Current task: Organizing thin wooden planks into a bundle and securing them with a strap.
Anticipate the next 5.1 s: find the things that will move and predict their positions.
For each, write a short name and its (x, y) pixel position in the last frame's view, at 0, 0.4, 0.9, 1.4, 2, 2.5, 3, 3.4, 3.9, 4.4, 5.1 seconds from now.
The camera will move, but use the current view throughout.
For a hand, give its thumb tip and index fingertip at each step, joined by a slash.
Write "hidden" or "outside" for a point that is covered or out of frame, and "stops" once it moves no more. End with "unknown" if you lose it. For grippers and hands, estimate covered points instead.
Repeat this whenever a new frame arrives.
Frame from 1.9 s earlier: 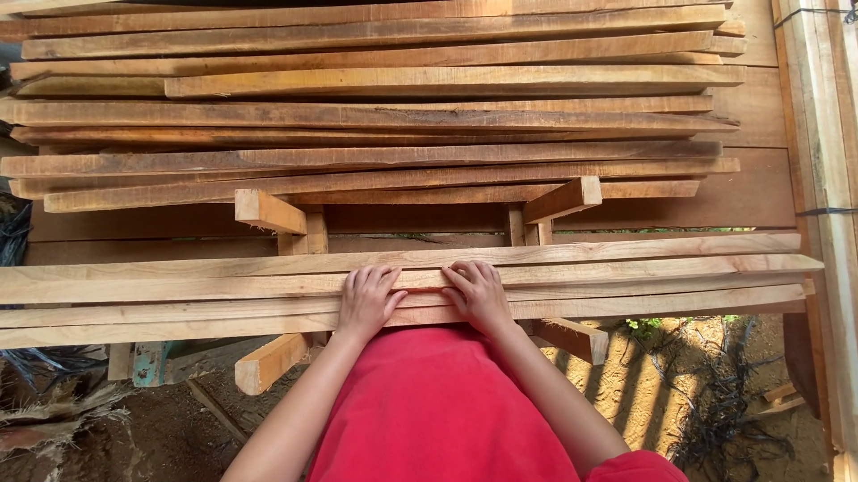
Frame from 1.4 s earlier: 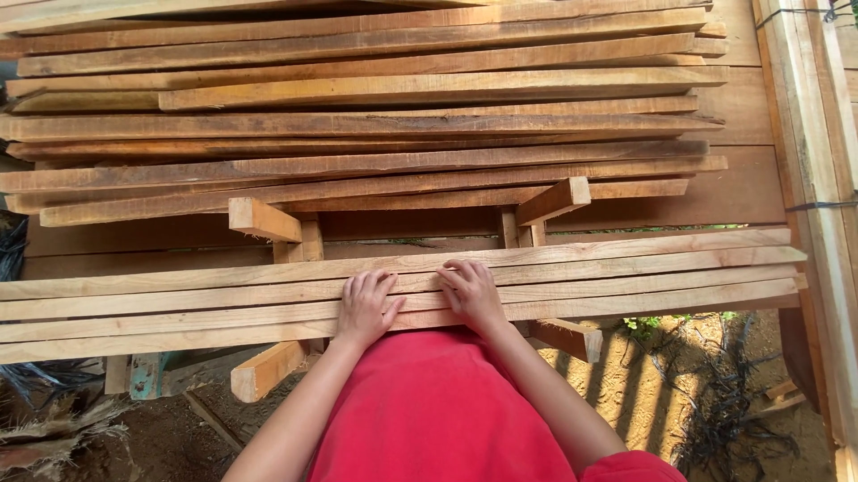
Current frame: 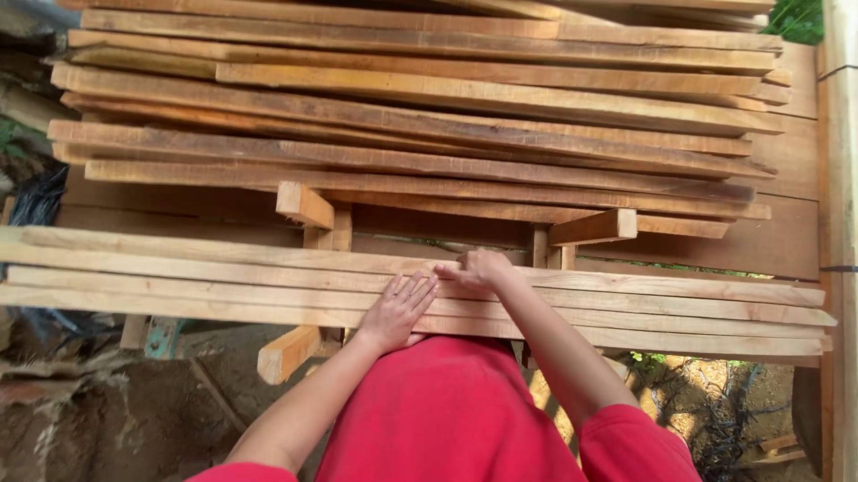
left hand: (422, 334)/(437, 287) (440, 329)/(426, 271) (431, 346)/(425, 266) (423, 340)/(429, 268) (422, 341)/(429, 272) (424, 343)/(433, 273) stops
right hand: (439, 268)/(463, 277) (443, 274)/(459, 277) (447, 282)/(457, 275) (431, 294)/(459, 276) (465, 281)/(469, 284) (439, 294)/(449, 259) (433, 330)/(449, 254) (429, 287)/(449, 261) (429, 268)/(449, 267) (427, 261)/(451, 272) (427, 255)/(455, 276)

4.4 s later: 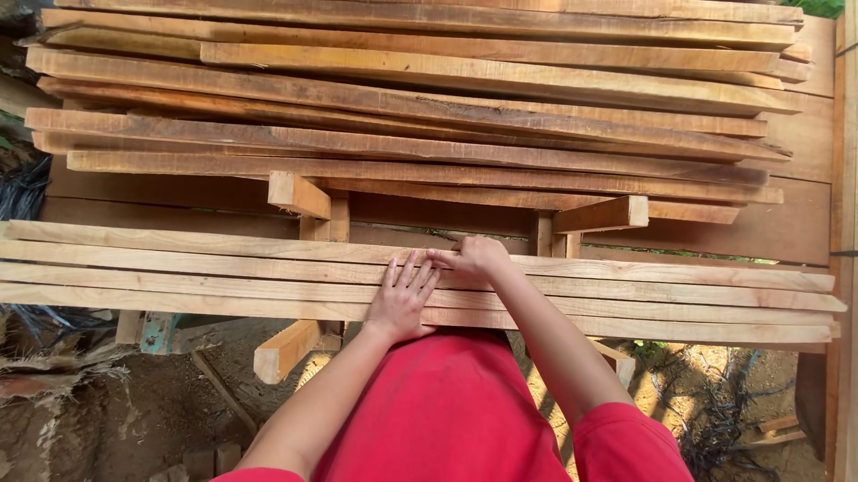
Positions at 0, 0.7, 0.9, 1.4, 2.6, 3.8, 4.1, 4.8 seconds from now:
bundle of pale thin wooden planks: (418, 285) (418, 284) (418, 285) (422, 284) (438, 283) (424, 283) (434, 286) (476, 283)
left hand: (432, 329)/(438, 270) (432, 329)/(441, 268) (434, 327)/(442, 266) (431, 328)/(439, 267) (433, 323)/(436, 260) (433, 325)/(435, 264) (458, 311)/(446, 263) (538, 315)/(517, 267)
right hand: (432, 253)/(456, 263) (432, 247)/(460, 266) (429, 248)/(464, 259) (448, 258)/(457, 243) (453, 265)/(466, 245) (464, 261)/(476, 243) (549, 247)/(557, 234) (615, 309)/(636, 270)

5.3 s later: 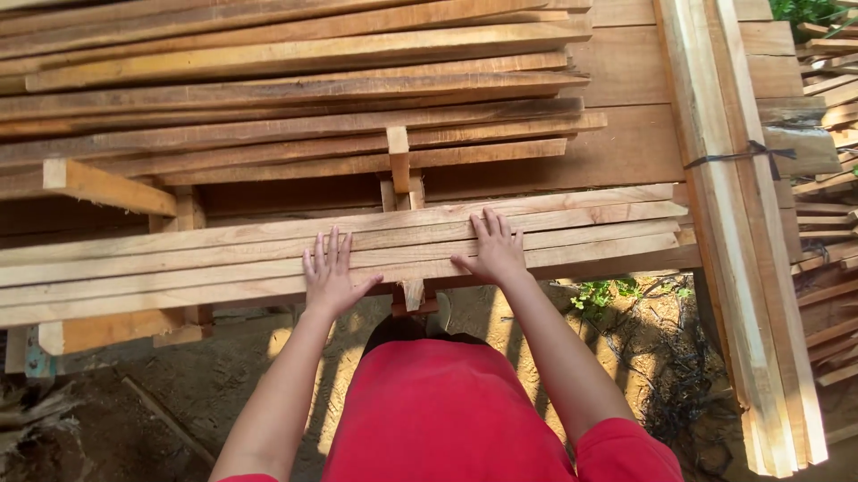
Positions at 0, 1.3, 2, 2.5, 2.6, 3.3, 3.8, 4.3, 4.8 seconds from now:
bundle of pale thin wooden planks: (322, 256) (430, 258) (437, 256) (447, 248) (448, 249) (437, 254) (433, 258) (436, 261) (447, 269)
left hand: (379, 277)/(349, 235) (555, 232)/(534, 197) (555, 249)/(530, 220) (555, 259)/(533, 226) (555, 262)/(532, 227) (555, 258)/(543, 228) (555, 261)/(539, 227) (553, 257)/(534, 225) (547, 253)/(522, 224)
right hand: (456, 257)/(474, 216) (613, 231)/(628, 212) (616, 201)/(624, 207) (604, 191)/(613, 216) (598, 195)/(601, 214) (581, 217)/(578, 230) (604, 215)/(600, 226) (666, 204)/(664, 215) (657, 209)/(652, 216)

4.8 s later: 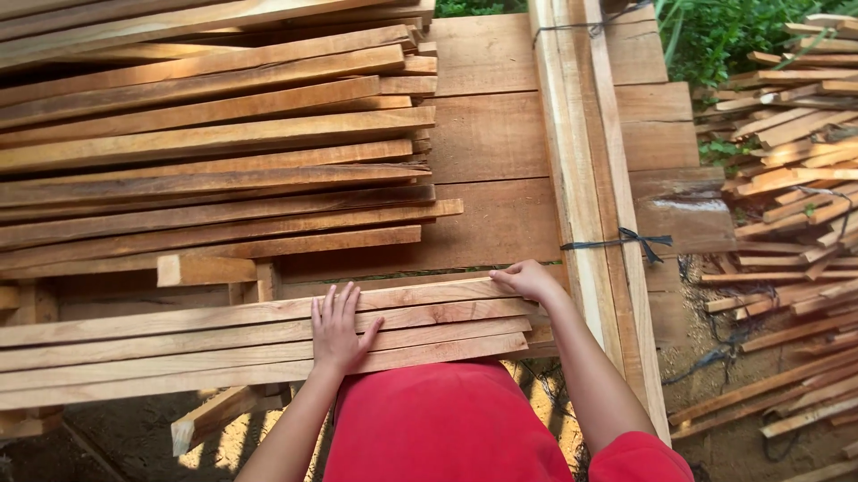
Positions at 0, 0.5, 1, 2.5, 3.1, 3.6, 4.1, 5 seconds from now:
left hand: (382, 319)/(359, 289) (346, 306)/(327, 289) (344, 302)/(328, 288) (338, 296)/(323, 287) (342, 292)/(325, 284) (341, 295)/(324, 283) (336, 294)/(322, 286) (333, 293)/(324, 289)
right hand: (490, 278)/(499, 281) (457, 283)/(467, 285) (457, 269)/(472, 286) (502, 271)/(504, 284) (512, 292)/(525, 294) (460, 300)/(469, 291) (490, 269)/(504, 294) (472, 299)/(476, 283)

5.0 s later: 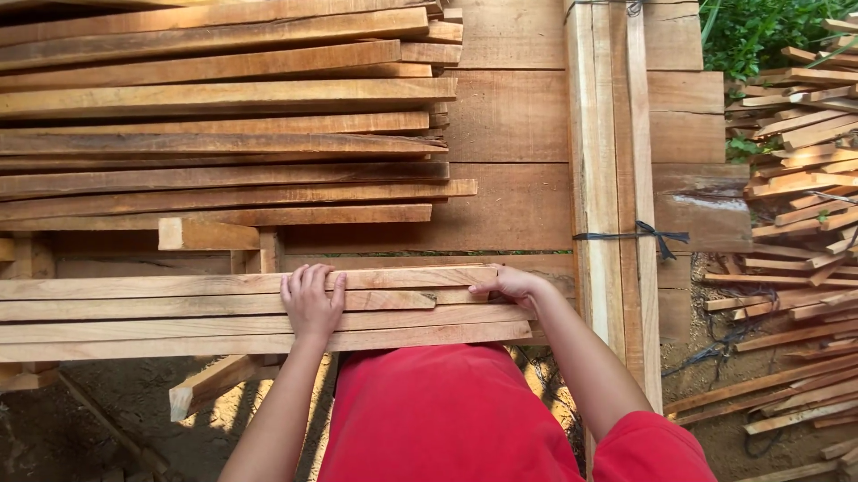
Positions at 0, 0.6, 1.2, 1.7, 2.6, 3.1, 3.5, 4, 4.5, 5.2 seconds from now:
left hand: (343, 276)/(333, 271) (344, 275)/(336, 271) (347, 273)/(340, 270) (345, 273)/(337, 269) (357, 277)/(343, 267) (364, 282)/(346, 263) (366, 288)/(345, 264) (365, 291)/(347, 266) (365, 291)/(345, 266) (377, 316)/(363, 278)
right hand: (484, 289)/(488, 272) (470, 317)/(489, 322) (446, 318)/(464, 309) (442, 301)/(463, 306) (479, 304)/(492, 307) (490, 292)/(490, 296) (481, 302)/(491, 286) (512, 298)/(515, 288) (490, 259)/(503, 293) (485, 239)/(493, 260)

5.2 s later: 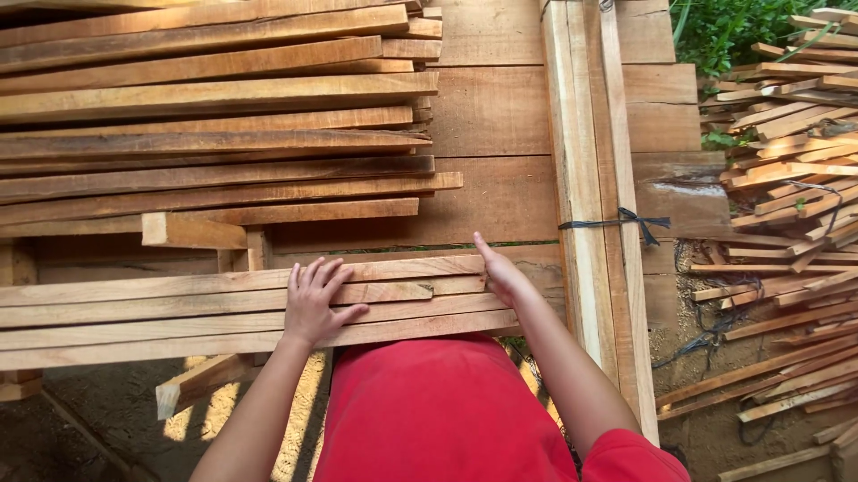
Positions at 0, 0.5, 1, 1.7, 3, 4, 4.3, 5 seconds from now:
left hand: (367, 307)/(352, 270) (368, 306)/(352, 286) (420, 298)/(404, 280) (415, 300)/(392, 261) (393, 284)/(372, 253) stops
right hand: (471, 226)/(480, 250) (477, 230)/(468, 248) (464, 238)/(465, 250) (457, 289)/(460, 255) (462, 286)/(505, 272) (447, 307)/(470, 305) (432, 311)/(460, 306) (421, 308)/(453, 309)

